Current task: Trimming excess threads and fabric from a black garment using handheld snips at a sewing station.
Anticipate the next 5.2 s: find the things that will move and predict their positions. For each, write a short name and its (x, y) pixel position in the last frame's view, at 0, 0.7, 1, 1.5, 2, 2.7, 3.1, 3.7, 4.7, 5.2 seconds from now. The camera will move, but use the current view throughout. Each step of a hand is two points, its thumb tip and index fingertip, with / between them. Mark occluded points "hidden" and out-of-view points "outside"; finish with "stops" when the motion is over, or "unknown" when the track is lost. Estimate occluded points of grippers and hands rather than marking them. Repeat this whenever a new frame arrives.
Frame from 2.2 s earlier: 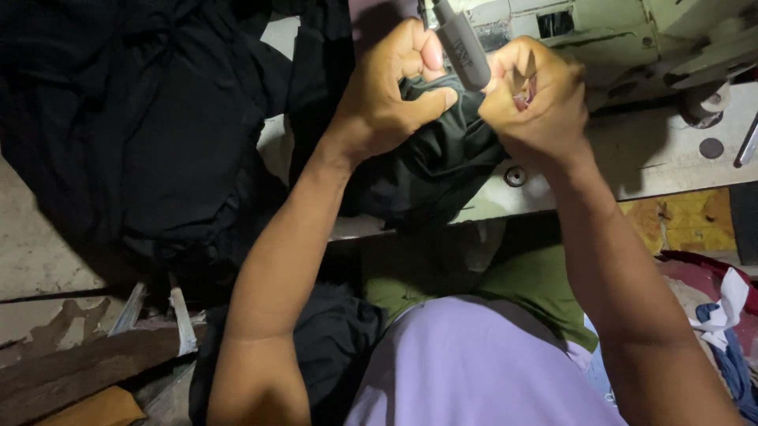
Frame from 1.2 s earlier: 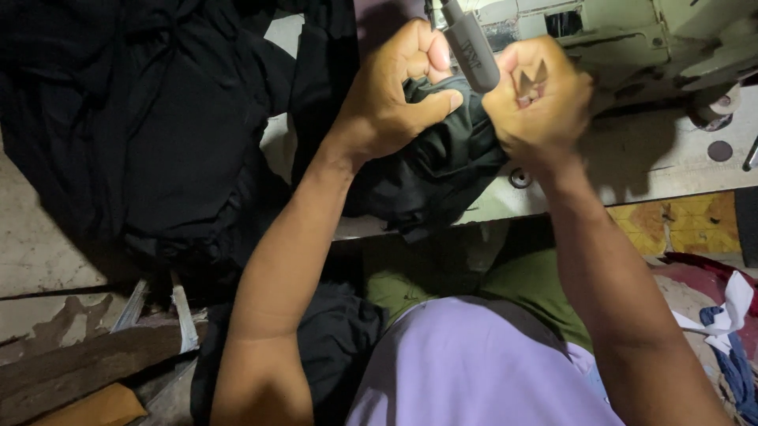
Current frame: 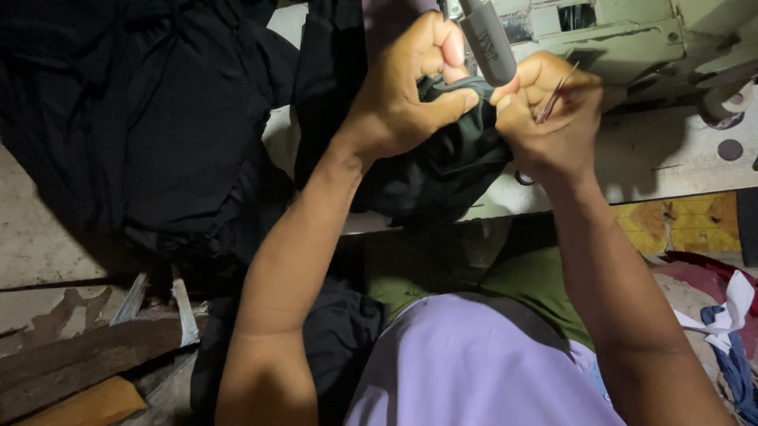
pink-handled thread snips: (552, 101) (564, 73) (536, 83) (520, 110) (522, 108) (523, 108) (525, 107) (528, 95) (523, 108) (522, 103)
left hand: (468, 91)/(447, 75) (472, 87)/(455, 86) (472, 82)/(451, 90) (471, 83)/(455, 94) (471, 83)/(458, 78) (468, 83)/(453, 87) (467, 84)/(447, 96) (473, 82)/(451, 92) (472, 86)/(453, 90) (472, 88)/(448, 93)
right hand: (508, 96)/(498, 103) (517, 78)/(514, 83) (527, 96)/(530, 83) (495, 102)/(506, 115) (496, 100)/(508, 116) (497, 100)/(512, 119) (500, 98)/(511, 112) (504, 83)/(511, 99) (498, 101)/(510, 118) (497, 95)/(507, 111)

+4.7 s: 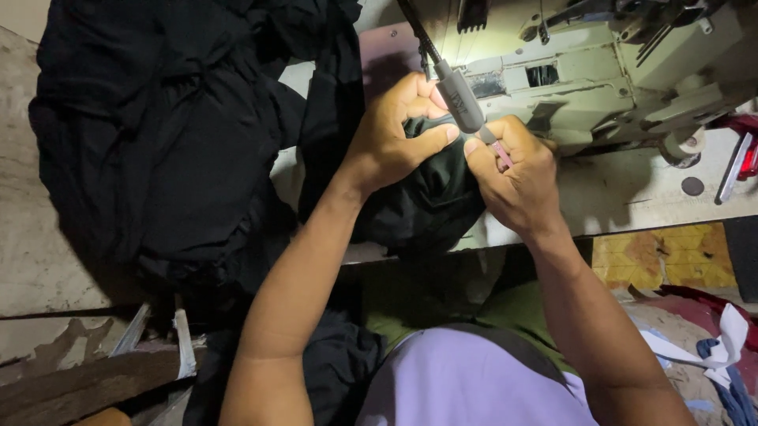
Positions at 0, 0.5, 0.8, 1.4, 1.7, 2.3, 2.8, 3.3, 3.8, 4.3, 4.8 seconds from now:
black garment: (424, 192) (425, 192) (423, 191) (423, 193) (423, 193) (428, 192) (430, 194) (423, 196) (426, 188) (436, 182) (436, 188)
pink-handled thread snips: (497, 149) (496, 145) (492, 147) (485, 146) (486, 148) (509, 146) (506, 139) (501, 159) (516, 143) (540, 130) (536, 126)
left hand: (451, 131)/(435, 135) (451, 133)/(431, 138) (449, 130)/(435, 141) (450, 133)/(436, 139) (449, 134)/(433, 138) (449, 133)/(434, 134) (456, 133)/(444, 133) (449, 137)/(441, 140) (450, 127)/(437, 124) (448, 112)/(462, 120) (461, 138)/(465, 133)
right hand: (476, 144)/(487, 158) (475, 139)/(484, 152) (476, 139)/(487, 148) (475, 141)/(487, 160) (478, 140)/(485, 156) (482, 133)/(479, 108) (488, 132)/(490, 147) (474, 159)/(474, 168) (479, 138)/(479, 121) (502, 116)/(504, 135) (499, 113)/(500, 127)

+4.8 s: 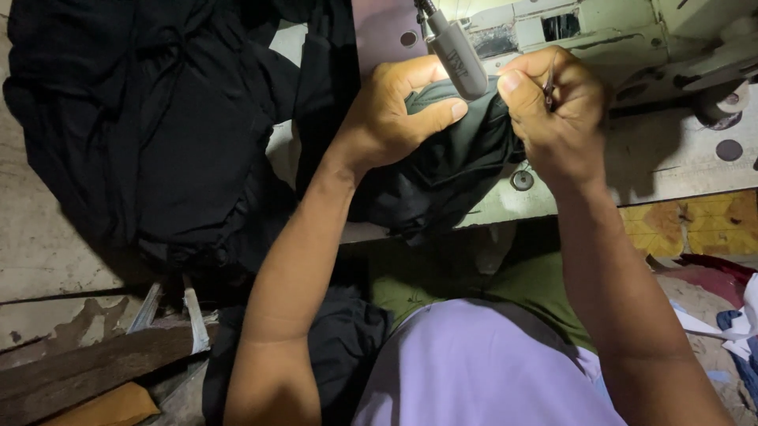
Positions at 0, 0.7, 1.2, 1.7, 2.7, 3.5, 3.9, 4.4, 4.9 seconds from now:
pink-handled thread snips: (550, 89) (510, 118) (506, 113) (506, 109) (502, 110) (510, 111) (506, 111) (508, 109) (511, 104)
left hand: (462, 106)/(467, 100) (455, 104)/(428, 110) (453, 103)/(426, 110) (457, 103)/(430, 110) (458, 102)/(427, 110) (457, 104)/(444, 111) (459, 103)/(434, 111) stops
right hand: (506, 74)/(508, 91) (490, 110)/(490, 120) (480, 109)/(489, 105) (478, 105)/(488, 105) (472, 101)/(494, 113) (479, 108)/(493, 106) (477, 106)/(492, 112) (481, 102)/(498, 114) (483, 94)/(496, 109)

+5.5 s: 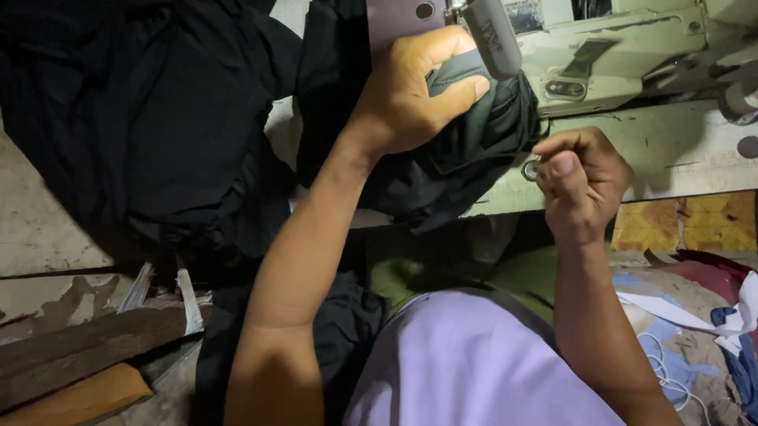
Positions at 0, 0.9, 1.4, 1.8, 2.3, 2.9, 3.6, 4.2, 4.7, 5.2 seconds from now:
left hand: (480, 82)/(444, 87) (480, 85)/(479, 86) (475, 85)/(448, 93) (482, 86)/(448, 94) (478, 87)/(455, 95) (477, 85)/(450, 93) (477, 87)/(454, 93) (480, 87)/(453, 95) (478, 87)/(463, 93) (478, 86)/(456, 93)
right hand: (562, 157)/(543, 154) (517, 105)/(526, 97) (496, 91)/(517, 93) (501, 84)/(517, 86) (492, 92)/(516, 95) (495, 89)/(516, 97) (500, 89)/(518, 99) (498, 87)/(518, 97) (499, 89)/(520, 101) (492, 83)/(521, 105)

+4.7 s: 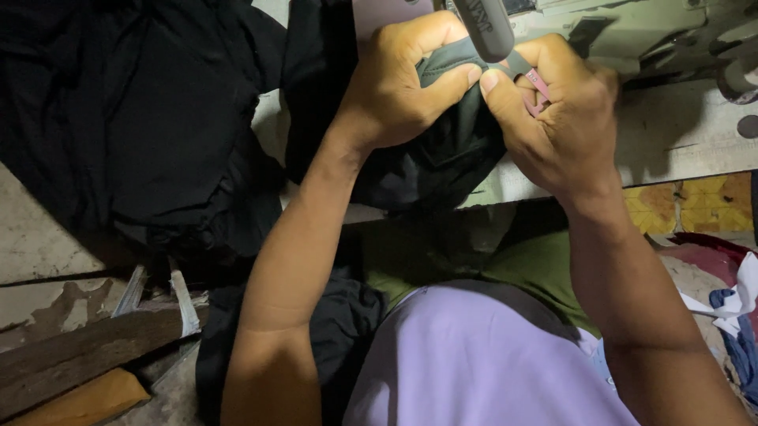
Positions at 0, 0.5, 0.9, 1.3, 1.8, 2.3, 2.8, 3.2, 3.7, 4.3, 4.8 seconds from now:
pink-handled thread snips: (534, 79) (530, 76) (533, 68) (533, 72) (548, 63) (543, 58) (554, 62) (541, 69) (520, 86) (552, 82) (540, 104)
left hand: (470, 71)/(455, 78) (471, 70)/(447, 78) (470, 65)/(477, 66) (474, 67)/(477, 72) (470, 66)/(438, 82) (469, 70)/(454, 84) (467, 69)/(465, 79) (469, 71)/(451, 84) (467, 73)/(452, 86) (456, 73)/(442, 79) (447, 72)/(460, 77)
right hand: (493, 73)/(515, 85) (486, 67)/(516, 89) (502, 59)/(508, 68) (500, 56)/(505, 75) (513, 52)/(518, 62) (507, 37)/(541, 74) (521, 33)/(519, 61) (517, 45)/(503, 56) (509, 67)/(530, 91) (496, 81)/(511, 37) (490, 88)/(482, 98)

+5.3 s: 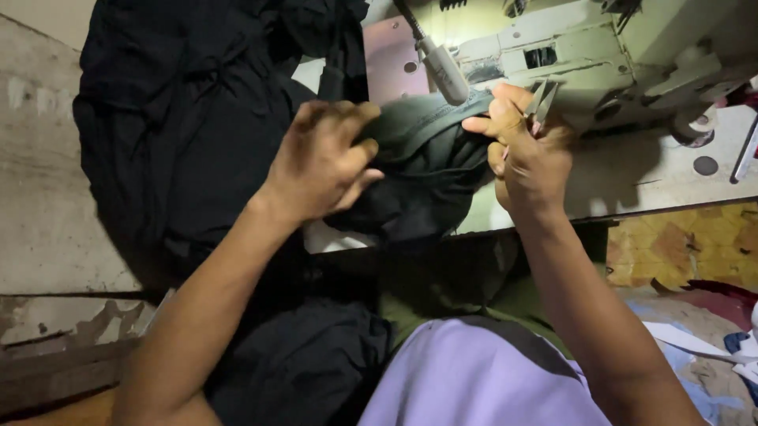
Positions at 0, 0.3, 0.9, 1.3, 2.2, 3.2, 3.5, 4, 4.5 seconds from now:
black garment: (417, 166) (439, 182) (418, 167) (408, 159) (421, 155) (425, 153) (425, 153) (428, 160) (423, 164)
pink-handled thread snips: (539, 109) (528, 119) (539, 109) (550, 106) (562, 88) (571, 85) (571, 84) (582, 90) (575, 87)
left hand: (387, 167)/(375, 146) (447, 134)/(451, 129) (386, 85)/(377, 79) (26, 163)/(57, 164) (389, 75)/(356, 105) (397, 86)/(391, 99) (394, 81)/(392, 103) (185, 174)/(161, 171) (102, 207)/(93, 207)
right hand: (498, 100)/(501, 92) (489, 115)/(493, 91) (502, 103)/(503, 89) (516, 92)/(519, 79) (534, 72)/(520, 110) (542, 70)/(532, 98) (543, 71)/(535, 96) (553, 74)/(544, 97) (547, 73)/(540, 96)

